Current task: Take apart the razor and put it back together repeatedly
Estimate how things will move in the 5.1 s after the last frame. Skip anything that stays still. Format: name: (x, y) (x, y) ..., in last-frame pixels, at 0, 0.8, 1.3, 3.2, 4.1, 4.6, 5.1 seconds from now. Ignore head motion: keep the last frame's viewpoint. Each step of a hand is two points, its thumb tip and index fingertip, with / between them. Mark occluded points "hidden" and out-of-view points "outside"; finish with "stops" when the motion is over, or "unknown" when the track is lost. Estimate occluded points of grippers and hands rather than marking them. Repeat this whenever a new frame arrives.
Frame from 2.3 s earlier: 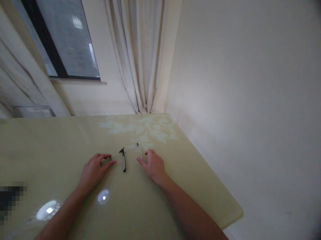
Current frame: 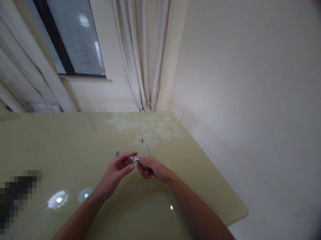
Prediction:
black and silver razor handle: (145, 167) (144, 168) (144, 168) (163, 145) (148, 157) stops
razor blade cartridge: (134, 159) (133, 163) (133, 164) hidden (170, 145) stops
razor blade cartridge: (117, 154) (117, 154) (117, 154) (117, 154) (136, 158) (139, 163) (131, 153)
left hand: (134, 164)/(135, 154) (135, 170)/(137, 158) (135, 172)/(137, 158) unknown
right hand: (139, 159)/(142, 172) (139, 163)/(145, 173) (139, 164)/(145, 173) (167, 134)/(161, 146) (139, 157)/(139, 161) (140, 159)/(141, 163) (147, 148)/(137, 161)

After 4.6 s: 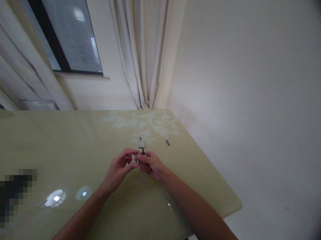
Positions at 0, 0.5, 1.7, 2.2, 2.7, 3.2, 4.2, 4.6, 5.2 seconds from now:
black and silver razor handle: (145, 155) (146, 157) (140, 160) (139, 159) (140, 158) (142, 158) (154, 145) (165, 142) (175, 139)
razor blade cartridge: (137, 159) (129, 150) (131, 155) (131, 155) (132, 154) (132, 156) (146, 137) (159, 135) (170, 133)
left hand: (139, 162)/(138, 153) (129, 155)/(131, 147) (133, 159)/(134, 149) (133, 161)/(134, 150) (133, 160)/(134, 149) (134, 162)/(134, 151) (135, 156)/(133, 151) (136, 156)/(136, 160) (147, 150)/(140, 156)
right hand: (138, 156)/(139, 160) (145, 145)/(135, 158) (137, 156)/(143, 169) (137, 156)/(143, 169) (138, 156)/(136, 166) (135, 158)/(136, 166) (149, 144)/(151, 144) unknown

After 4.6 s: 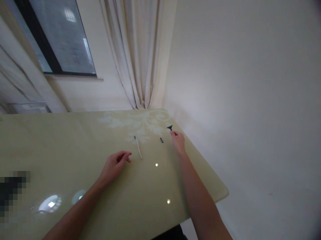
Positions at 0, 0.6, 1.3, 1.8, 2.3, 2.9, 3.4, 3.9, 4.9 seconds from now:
black and silver razor handle: (159, 139) (169, 137) stops
razor blade cartridge: (161, 140) (161, 140) (161, 140) (160, 140) (141, 151) (133, 153) (138, 158) (131, 152) (120, 150)
razor blade cartridge: (153, 133) (165, 131) stops
white toothbrush with dark bristles: (138, 147) (137, 146) (160, 133) (171, 131) (160, 134) (143, 145) (144, 146) (140, 147) (149, 142)
left hand: (131, 154)/(131, 158) (142, 148)/(136, 155) (157, 145)/(156, 148) (161, 143)/(158, 137) (142, 153)/(141, 149) (134, 157)/(132, 149) (138, 160)/(135, 155) (133, 156)/(130, 148) (114, 146)/(112, 149)

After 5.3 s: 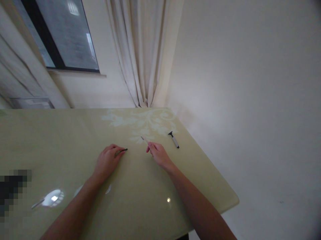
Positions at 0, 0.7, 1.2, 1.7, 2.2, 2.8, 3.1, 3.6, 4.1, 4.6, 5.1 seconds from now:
razor blade cartridge: (123, 151) (138, 154) (137, 156) (131, 153) stops
white toothbrush with dark bristles: (149, 145) (147, 147) (147, 148) (142, 153) (140, 156) (140, 155) (142, 154) (144, 152) (141, 155) (144, 152) (140, 157)
left hand: (124, 151)/(125, 150) (138, 155)/(137, 155) (139, 160)/(138, 152) (135, 156)/(130, 150) stops
right hand: (148, 141)/(147, 152) (138, 153)/(141, 156) (139, 149)/(140, 156) (141, 153)/(141, 159) (140, 154)/(143, 161) (141, 153)/(144, 161) (142, 153)/(145, 161) (142, 153)/(147, 160) (141, 154)/(140, 160) (143, 153)/(142, 158) (141, 156)/(140, 160)

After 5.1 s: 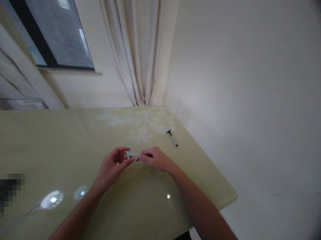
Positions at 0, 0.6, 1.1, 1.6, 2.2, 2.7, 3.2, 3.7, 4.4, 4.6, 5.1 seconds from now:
white toothbrush with dark bristles: (139, 156) (141, 156) (143, 155) (141, 157) (142, 155) (144, 154) (141, 157) (145, 152) (143, 153) stops

